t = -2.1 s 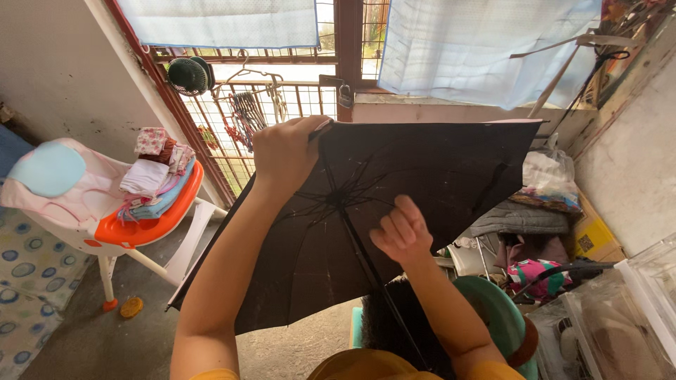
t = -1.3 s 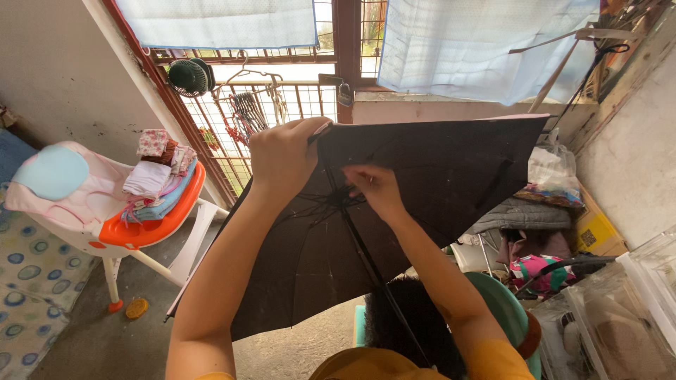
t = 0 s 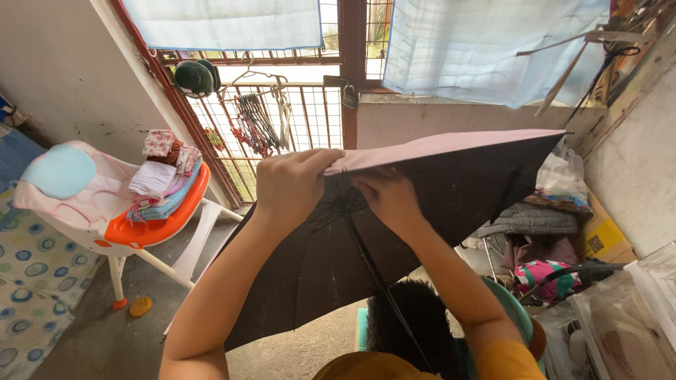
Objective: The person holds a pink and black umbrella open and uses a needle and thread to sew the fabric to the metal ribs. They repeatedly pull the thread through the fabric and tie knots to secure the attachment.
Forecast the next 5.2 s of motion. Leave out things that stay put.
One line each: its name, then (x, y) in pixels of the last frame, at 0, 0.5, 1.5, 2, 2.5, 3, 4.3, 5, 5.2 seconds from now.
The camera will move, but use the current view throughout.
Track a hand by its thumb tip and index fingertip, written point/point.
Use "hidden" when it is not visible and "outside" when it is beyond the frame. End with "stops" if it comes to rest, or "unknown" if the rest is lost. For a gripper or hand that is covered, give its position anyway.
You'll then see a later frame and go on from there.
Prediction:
pink and black umbrella: (357, 222) (361, 226) (354, 223) (360, 234) stops
sewing needle with thread: (353, 178) (368, 158) (346, 65) (346, 164) (349, 194) (350, 196) (349, 195) (350, 201) (351, 203)
left hand: (322, 162)/(338, 156) (358, 223)/(356, 211) (361, 251)/(362, 238) (367, 265)/(372, 251) stops
right hand: (356, 183)/(354, 176) (374, 162)/(367, 155) (357, 70)/(358, 69) (355, 158)/(347, 163) (359, 186)/(352, 193) (359, 192)/(355, 196) (358, 189)/(353, 196) (358, 197)/(359, 201) (359, 199)/(358, 204)

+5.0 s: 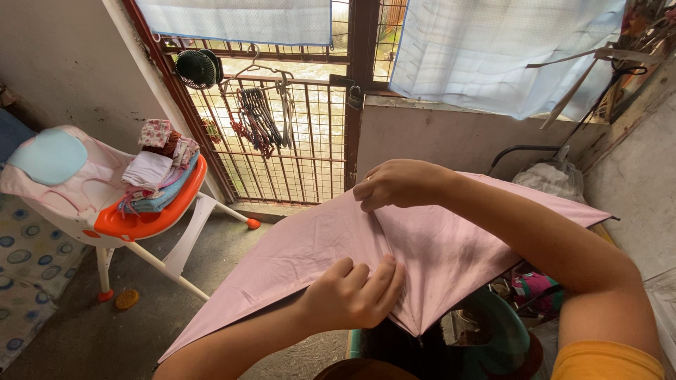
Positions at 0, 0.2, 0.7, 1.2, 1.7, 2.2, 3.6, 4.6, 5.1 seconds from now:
pink and black umbrella: (378, 246) (379, 246) (379, 246) (364, 245) (383, 247) (386, 238) (387, 250) (390, 242) (389, 243)
sewing needle with thread: (363, 207) (364, 209) (357, 206) (468, 137) (365, 167) (382, 175) (366, 162) (365, 158) hidden
left hand: (388, 278)/(394, 262) (386, 277)/(393, 262) (387, 276)/(394, 262) (364, 197)/(370, 192) (370, 157)/(369, 151) (358, 138)/(358, 130) (374, 158)/(374, 150) (373, 150)/(378, 139) (374, 152)/(380, 139)
right hand: (372, 203)/(373, 207) (373, 205)/(371, 210) (363, 209)/(356, 208) (475, 145)/(479, 142) (363, 170)/(368, 158) (384, 174)/(386, 172) (368, 165)/(367, 157) (369, 159)/(368, 152) (365, 157)/(373, 147)

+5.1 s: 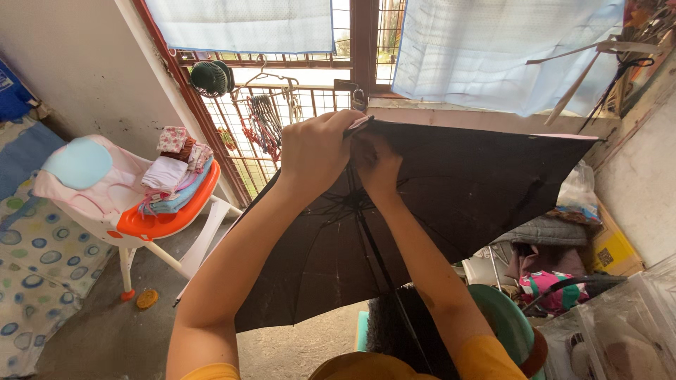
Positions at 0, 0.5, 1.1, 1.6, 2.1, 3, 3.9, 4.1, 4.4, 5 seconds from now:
sewing needle with thread: hidden hidden hidden (351, 158) hidden hidden hidden hidden (351, 162) (363, 141)
left hand: (355, 130)/(359, 118) (354, 125)/(360, 115) (352, 126)/(360, 116) (350, 122)/(355, 114) (364, 120)/(362, 116) (356, 115)/(359, 109) (362, 110)/(355, 108) stops
right hand: (355, 144)/(361, 133) (358, 144)/(359, 136) (346, 141)/(356, 131) (345, 145)/(356, 136) (352, 137)/(368, 126) (352, 135)/(363, 126) (357, 140)/(361, 133) (354, 144)/(358, 140) (354, 157)/(356, 154) (365, 146)/(374, 138)

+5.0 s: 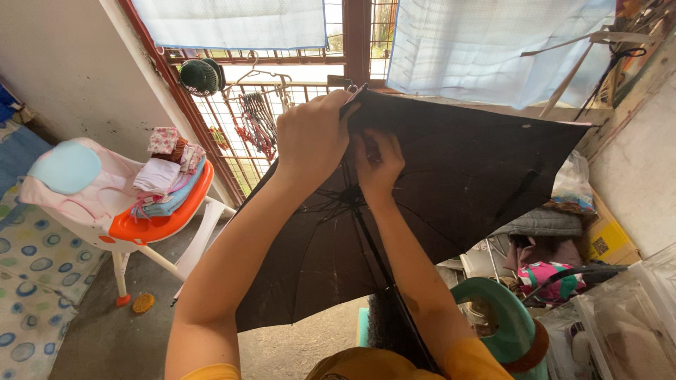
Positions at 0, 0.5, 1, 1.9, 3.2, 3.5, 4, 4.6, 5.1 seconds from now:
sewing needle with thread: (356, 136) hidden hidden hidden hidden hidden hidden (327, 180) (334, 184)
left hand: (353, 103)/(345, 103) (354, 96)/(348, 99) (350, 107)/(351, 104) (356, 88)/(344, 97) (355, 92)/(343, 97) (354, 91)/(343, 96) (356, 91)/(346, 97) (358, 92)/(346, 98) (351, 96)/(338, 100)
right hand: (358, 141)/(367, 133) (343, 121)/(350, 111) (343, 127)/(352, 120) (342, 122)/(348, 111) (335, 123)/(350, 116) (336, 127)/(348, 121) (338, 132)/(353, 123) (321, 159)/(324, 152) (337, 187)/(334, 181)

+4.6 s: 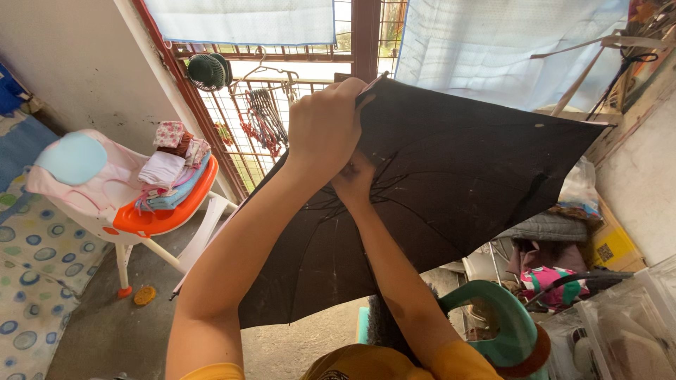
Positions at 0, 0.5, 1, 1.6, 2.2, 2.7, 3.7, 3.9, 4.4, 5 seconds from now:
sewing needle with thread: (334, 180) (340, 184) hidden hidden hidden hidden (391, 145) (381, 140) (367, 143) (362, 141)
left hand: (369, 92)/(356, 99) (362, 96)/(349, 100) (364, 95)/(351, 102) (365, 98)/(357, 101) (358, 102)/(354, 102) (358, 105)/(360, 100) (351, 102)/(351, 99) (353, 101)/(351, 99) (353, 104)/(355, 101) (356, 107)/(354, 107)
right hand: (328, 158)/(331, 151) (344, 188)/(340, 181) (348, 138)/(350, 132) (347, 130)/(351, 124) (343, 130)/(356, 122) (344, 127)/(357, 119) (394, 142)/(395, 141) (384, 142)/(385, 134) (371, 143)/(368, 136) (354, 143)/(362, 131)

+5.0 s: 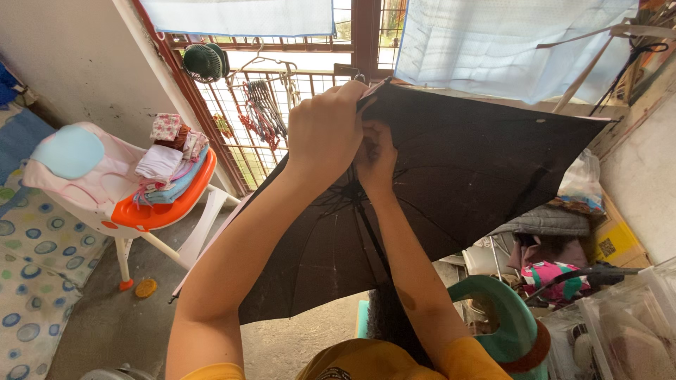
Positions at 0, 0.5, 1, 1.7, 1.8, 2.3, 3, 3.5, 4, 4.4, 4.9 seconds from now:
sewing needle with thread: (364, 135) (371, 150) (393, 178) (361, 182) (356, 186) (363, 189) (371, 154) (352, 138) (350, 137) (350, 138) hidden
left hand: (359, 101)/(357, 101) (353, 96)/(350, 96) (353, 92)/(344, 98) (355, 95)/(349, 97) (359, 97)/(350, 98) (357, 96)/(344, 100) (351, 101)/(340, 105) (356, 102)/(342, 107) (356, 102)/(345, 106) (357, 103)/(344, 109) (359, 104)/(352, 106)
right hand: (356, 137)/(364, 125) (376, 153)/(372, 150) (436, 157)/(423, 150) (367, 183)/(361, 184) (365, 190)/(358, 190) (368, 194)/(363, 190) (382, 163)/(374, 153) (355, 136)/(354, 131) (353, 133)/(352, 128) (352, 132)/(354, 125) (339, 132)/(354, 118)

